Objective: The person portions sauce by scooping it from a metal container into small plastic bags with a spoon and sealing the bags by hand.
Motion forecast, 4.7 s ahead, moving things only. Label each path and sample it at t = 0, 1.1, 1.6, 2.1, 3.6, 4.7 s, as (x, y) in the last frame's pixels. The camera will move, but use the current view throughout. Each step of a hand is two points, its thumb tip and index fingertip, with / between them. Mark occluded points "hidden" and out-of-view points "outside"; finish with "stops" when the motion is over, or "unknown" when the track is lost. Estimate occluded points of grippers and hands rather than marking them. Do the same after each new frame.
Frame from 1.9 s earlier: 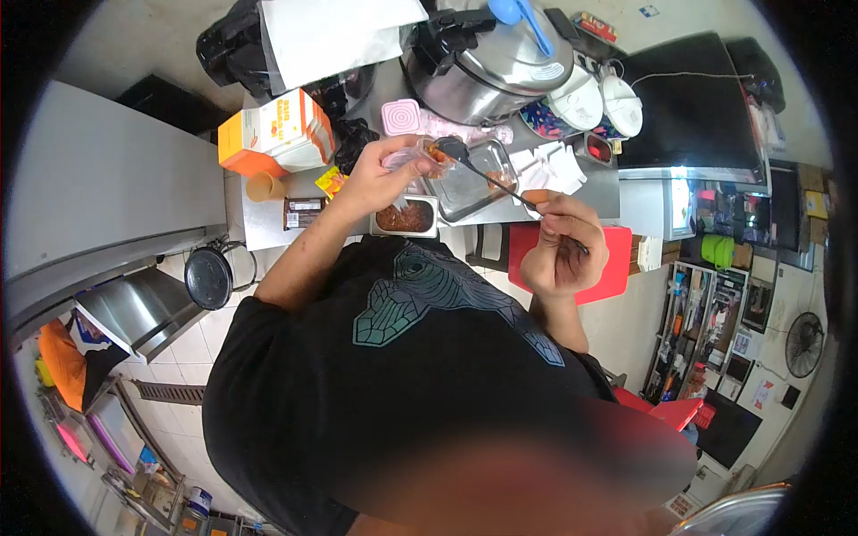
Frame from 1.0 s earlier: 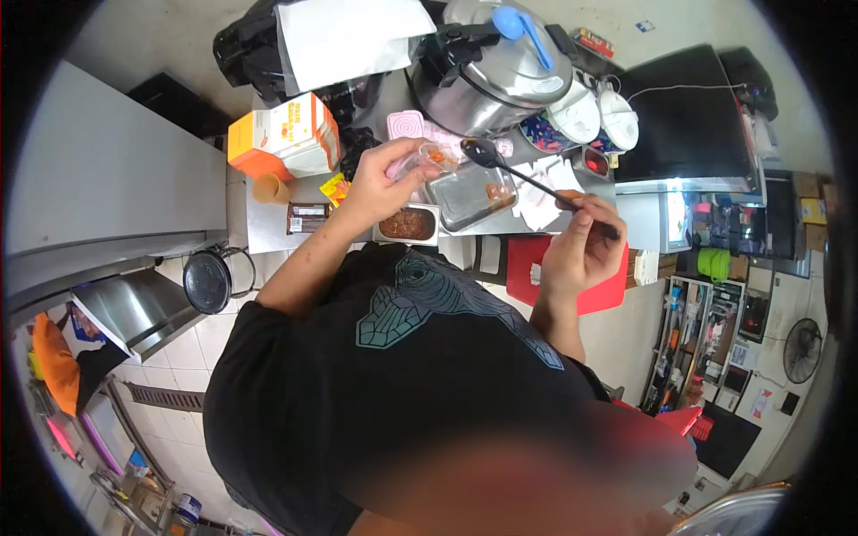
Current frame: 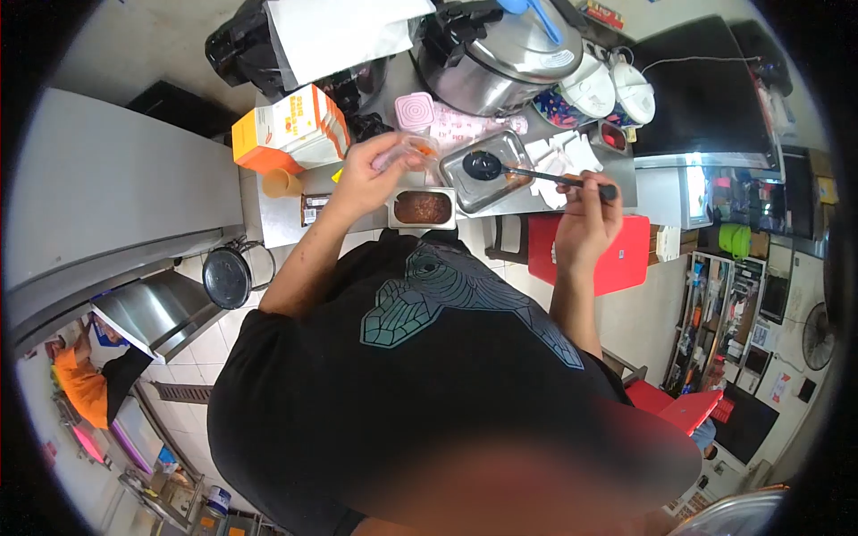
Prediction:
small clear zip bag: (422, 151) (544, 278) (596, 349) (600, 368) (605, 332) (626, 361)
stack of empty plastic zip bags: (387, 159) (547, 269) (610, 352) (614, 366) (612, 332) (636, 344)
left hand: (411, 160)/(421, 143) (553, 285)/(559, 280) (613, 362)/(602, 356) (612, 375)/(606, 369) (608, 343)/(616, 338) (635, 357)/(633, 353)
right hand: (593, 183)/(592, 175) (556, 289)/(551, 282) (603, 363)/(602, 361) (604, 391)/(603, 388) (618, 347)/(613, 351) (643, 375)/(637, 371)

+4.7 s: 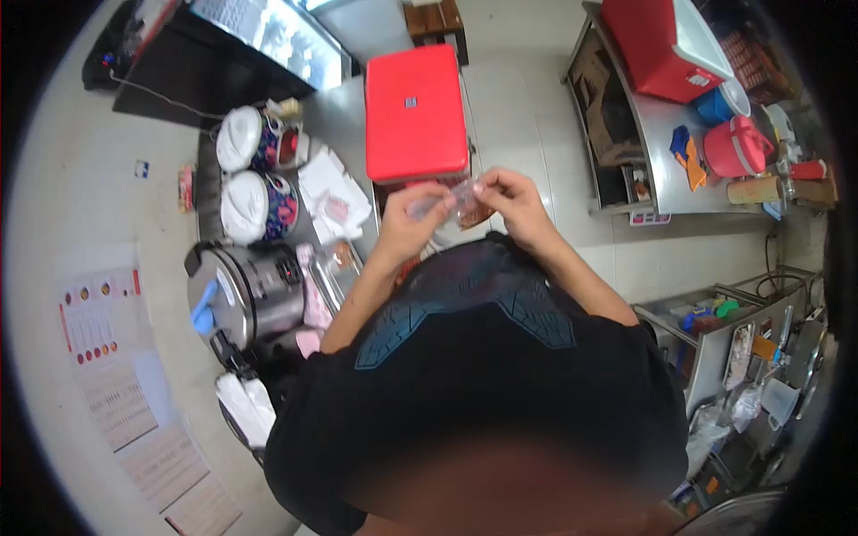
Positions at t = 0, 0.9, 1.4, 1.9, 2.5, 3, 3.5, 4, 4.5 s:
small clear zip bag: (468, 204) (472, 195) (445, 196) (385, 261) (344, 266) stops
small clear zip bag: hidden hidden hidden hidden hidden hidden (319, 309) (362, 263) (456, 209)
stack of empty plastic zip bags: (426, 210) (424, 204) (412, 214) (363, 276) (344, 369) (342, 391) (340, 342) (359, 286) (435, 240)
left hand: (449, 203)/(449, 200) (446, 190)/(445, 189) (434, 199)/(432, 196) (375, 264)/(376, 260) (330, 368)/(319, 357) (333, 389)/(321, 372) (333, 334)/(326, 308) (372, 270)/(371, 264) (459, 221)/(458, 215)
right hand: (477, 186)/(474, 194) (487, 186)/(484, 183) (459, 189)/(454, 186) (391, 247)/(391, 246) (349, 259)/(349, 258) (313, 353)/(306, 352) (315, 299)/(316, 294) (377, 271)/(387, 262) (458, 235)/(473, 228)

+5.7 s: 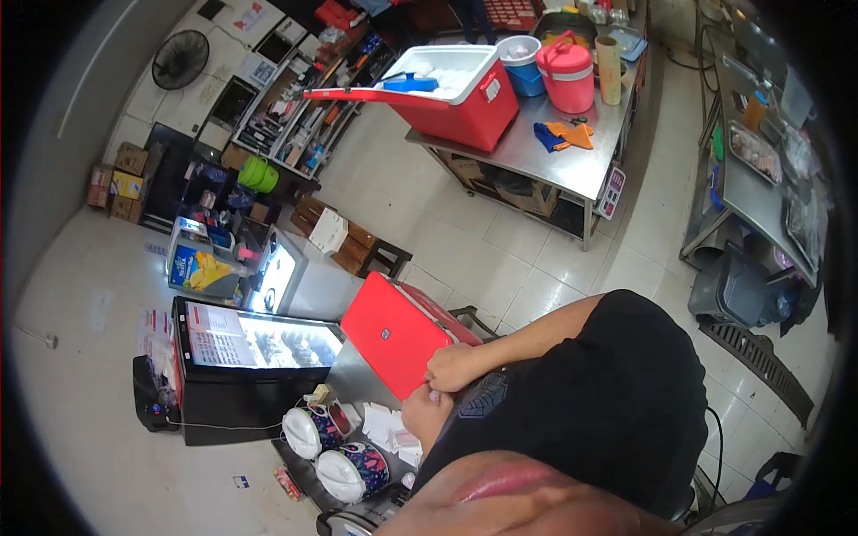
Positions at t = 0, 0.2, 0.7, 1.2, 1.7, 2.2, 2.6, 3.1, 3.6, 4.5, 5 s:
long black spoon: hidden hidden hidden hidden hidden hidden hidden hidden hidden (492, 507) outside
small clear zip bag: hidden hidden hidden (435, 351) (457, 357) (465, 303) (446, 315) (424, 438) (494, 535) outside (523, 534)
stack of empty plastic zip bags: (436, 397) (435, 392) (445, 382) (453, 373) (461, 368) (456, 317) (450, 344) (427, 459) outside outside (538, 535)
left hand: (438, 389)/(430, 394) (437, 386)/(428, 391) (427, 364)/(430, 368) (431, 356)/(442, 350) (446, 357)/(451, 358) (459, 311)/(455, 308) (443, 319)/(444, 315) (414, 440)/(432, 439) outside/(486, 534) outside outside/(521, 534)
right hand: (434, 383)/(445, 380) (435, 377)/(438, 371) (439, 370)/(439, 360) (441, 347)/(438, 348) (463, 355)/(465, 359) (470, 304)/(474, 299) (456, 316)/(455, 316) (414, 417)/(424, 423) (484, 527)/(481, 528) (479, 500)/(469, 495) (491, 533)/(489, 535)

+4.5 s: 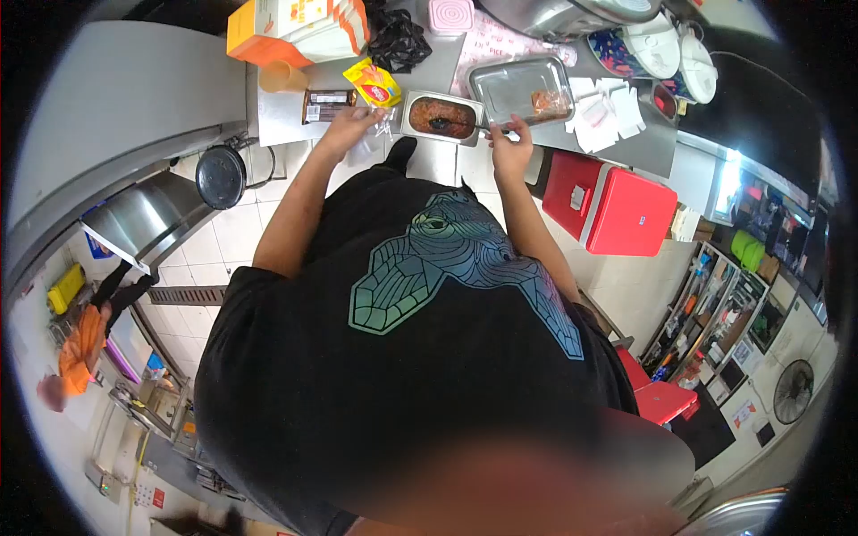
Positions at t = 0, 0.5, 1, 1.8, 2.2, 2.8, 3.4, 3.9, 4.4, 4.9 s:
long black spoon: (472, 126) (460, 116) (469, 122) (451, 124) (462, 127) (463, 129) (468, 124) (479, 125) (493, 123) (505, 115)
small clear zip bag: (379, 130) (400, 121) (400, 120) (400, 122) (399, 123) (399, 128) (399, 129) (414, 129) (429, 123) (447, 112)
stack of empty plastic zip bags: (362, 143) (380, 136) (382, 134) (382, 138) (380, 141) (381, 145) (377, 146) (397, 125) (410, 117) (422, 100)
left hand: (384, 112)/(377, 121) (402, 101)/(398, 110) (403, 107)/(393, 113) (404, 110)/(397, 118) (404, 112)/(396, 118) (402, 115)/(395, 124) (402, 122)/(399, 120) (416, 134)/(411, 122) (430, 122)/(429, 113) (448, 119)/(455, 90)
right hand: (494, 126)/(510, 122) (463, 122)/(460, 116) (473, 136)/(470, 129) (463, 141)/(454, 133) (473, 130)/(467, 125) (485, 124)/(482, 123) (498, 122)/(496, 122) (512, 127)/(511, 127) (522, 122)/(520, 122) (531, 118)/(530, 113)

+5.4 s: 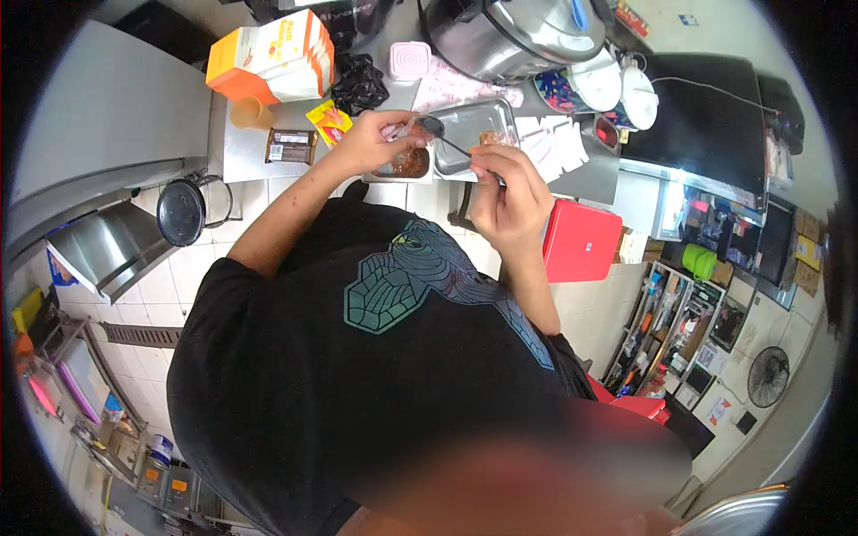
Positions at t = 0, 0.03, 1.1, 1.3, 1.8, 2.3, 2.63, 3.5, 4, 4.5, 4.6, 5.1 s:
long black spoon: (460, 150) (459, 148) (490, 148) (482, 127) (493, 144) (439, 172) (447, 171) stops
small clear zip bag: (417, 138) (417, 136) (429, 117) (418, 108) (412, 125) (411, 139) (445, 181) (501, 230) (538, 268) (577, 326) (584, 338) (584, 335)
stack of empty plastic zip bags: (393, 131) (393, 130) (402, 117) (389, 108) (388, 125) (380, 137) (426, 170) (498, 215) (538, 249) (591, 325) stops
left hand: (422, 141)/(427, 125) (421, 140)/(426, 123) (429, 124)/(430, 105) (416, 117)/(419, 94) (413, 136)/(412, 112) (404, 153)/(409, 127) (445, 192)/(454, 172) (513, 229)/(515, 218) (541, 269)/(542, 259) (591, 334)/(594, 334) stops
right hand: (483, 166)/(483, 160) (484, 166)/(484, 159) (524, 166)/(526, 168) (523, 145)/(525, 144) (539, 161)/(538, 158) (457, 173)/(482, 169) (466, 191)/(453, 182) (519, 246)/(517, 249) (560, 291)/(556, 294) (587, 345)/(585, 348) (596, 363)/(597, 362) (592, 361)/(594, 357)

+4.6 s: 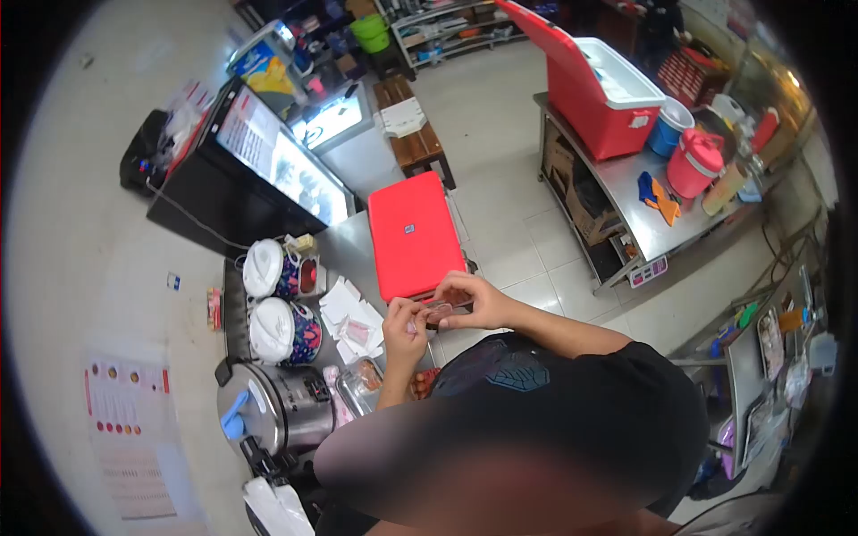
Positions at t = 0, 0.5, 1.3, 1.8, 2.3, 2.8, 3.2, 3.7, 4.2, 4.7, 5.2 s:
small clear zip bag: (438, 314) (442, 302) (446, 295) (445, 306) (426, 339) (391, 375) (374, 387) stops
stack of empty plastic zip bags: (412, 328) (413, 320) (413, 313) (415, 317) (394, 356) (374, 447) (384, 479) (360, 444) (393, 378) (407, 337) (403, 325)
left hand: (424, 311)/(423, 310) (430, 305)/(428, 302) (430, 296)/(429, 294) (428, 303)/(424, 300) (399, 341)/(395, 338) (361, 445)/(345, 434) (372, 477)/(354, 470) (361, 440)/(327, 415) (381, 362)/(394, 351) (406, 324)/(410, 312) (399, 311)/(403, 297)
right hand: (443, 312)/(445, 304) (456, 290)/(452, 285) (455, 283)/(455, 282) (453, 288)/(449, 287) (410, 333)/(409, 332) (373, 376)/(377, 373) (358, 395)/(359, 388) (349, 433)/(340, 433) (379, 360)/(367, 357) (406, 310)/(396, 307) (408, 298)/(394, 289)

